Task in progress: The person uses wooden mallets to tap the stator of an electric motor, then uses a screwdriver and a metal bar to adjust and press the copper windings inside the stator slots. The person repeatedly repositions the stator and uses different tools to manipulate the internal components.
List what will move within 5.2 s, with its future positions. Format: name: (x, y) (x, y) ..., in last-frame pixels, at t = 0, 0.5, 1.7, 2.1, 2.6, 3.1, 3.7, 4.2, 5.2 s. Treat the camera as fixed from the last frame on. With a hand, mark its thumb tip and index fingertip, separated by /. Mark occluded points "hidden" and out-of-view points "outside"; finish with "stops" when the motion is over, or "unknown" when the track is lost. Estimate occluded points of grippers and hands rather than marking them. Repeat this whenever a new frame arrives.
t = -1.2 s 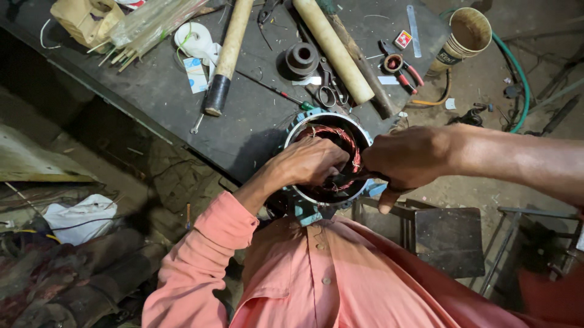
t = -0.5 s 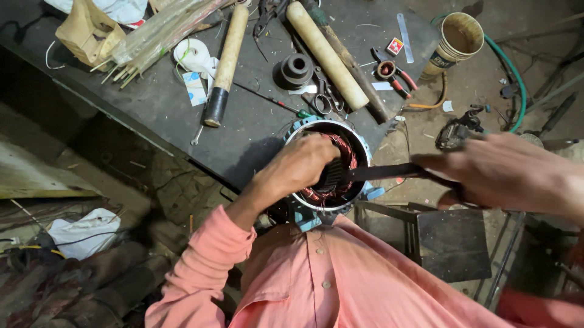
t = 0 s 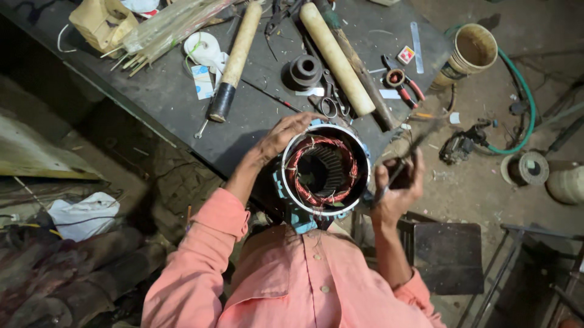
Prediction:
large black-handled scissors: (406, 157) (400, 122) (411, 179) (393, 178) (380, 176) (390, 169) (380, 173) (379, 174) (443, 167)
left hand: (309, 120)/(326, 121) (287, 155)/(287, 135) (332, 189)/(334, 185) (331, 188)/(335, 184) (327, 178)/(334, 178) (330, 180)/(332, 177) (328, 181)/(334, 176) (328, 180)/(334, 175) (316, 145)/(338, 127)
right hand: (380, 165)/(416, 148) (382, 122)/(408, 97) (443, 203)/(418, 168) (429, 194)/(397, 162) (407, 206)/(374, 170) (430, 193)/(388, 163) (411, 202)/(367, 170) (407, 200)/(367, 179) (451, 203)/(459, 165)

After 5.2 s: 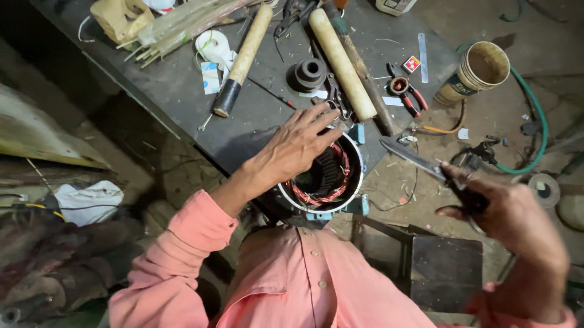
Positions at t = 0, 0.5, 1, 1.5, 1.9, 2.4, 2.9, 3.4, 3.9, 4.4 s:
motor stator with copper windings in blue housing: (318, 170) (315, 167) (310, 164) (315, 163) (311, 164) (310, 162) (313, 163) (311, 169) (315, 168) (317, 165)
large black-handled scissors: (440, 175) (403, 182) (338, 104) (338, 103) (348, 104) (346, 104) (344, 105) (343, 116) (343, 109) (348, 113)
left hand: (314, 144)/(337, 128) (304, 135)/(299, 135) (306, 131)/(304, 131) (308, 133)/(306, 130) (319, 136)/(321, 123) (321, 134)/(319, 122) (316, 141)/(318, 129) (310, 152)/(316, 133) (316, 152)/(321, 134) (319, 150)/(322, 135)
right hand: (445, 211)/(455, 174) (381, 194)/(403, 154) (331, 139)/(344, 110) (331, 133)/(347, 105) (336, 130)/(355, 107) (334, 132)/(357, 106) (333, 133)/(356, 106) (331, 136)/(352, 112) (333, 137)/(359, 109) (337, 136)/(362, 110)

